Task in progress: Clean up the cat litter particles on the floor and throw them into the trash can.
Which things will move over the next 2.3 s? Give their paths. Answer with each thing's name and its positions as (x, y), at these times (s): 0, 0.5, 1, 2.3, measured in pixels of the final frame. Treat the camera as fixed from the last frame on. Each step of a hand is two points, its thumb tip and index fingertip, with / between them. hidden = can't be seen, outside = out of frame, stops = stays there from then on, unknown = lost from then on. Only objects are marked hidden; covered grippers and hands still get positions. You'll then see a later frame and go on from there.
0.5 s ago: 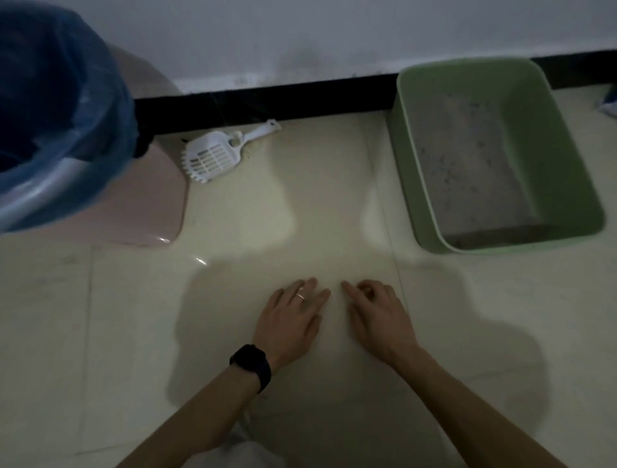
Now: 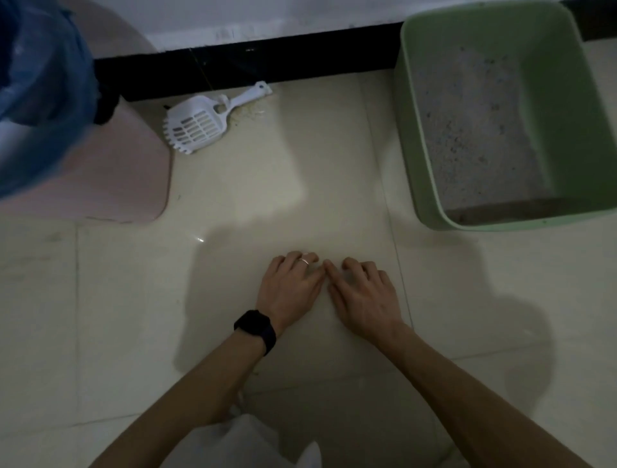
cat litter particles: hidden (351, 288) (341, 250) hidden
left hand: (320, 277)/(319, 270) (321, 264)/(318, 264) (272, 265)/(274, 271) outside
right hand: (335, 285)/(333, 261) (355, 284)/(359, 285) (339, 250)/(342, 257) outside

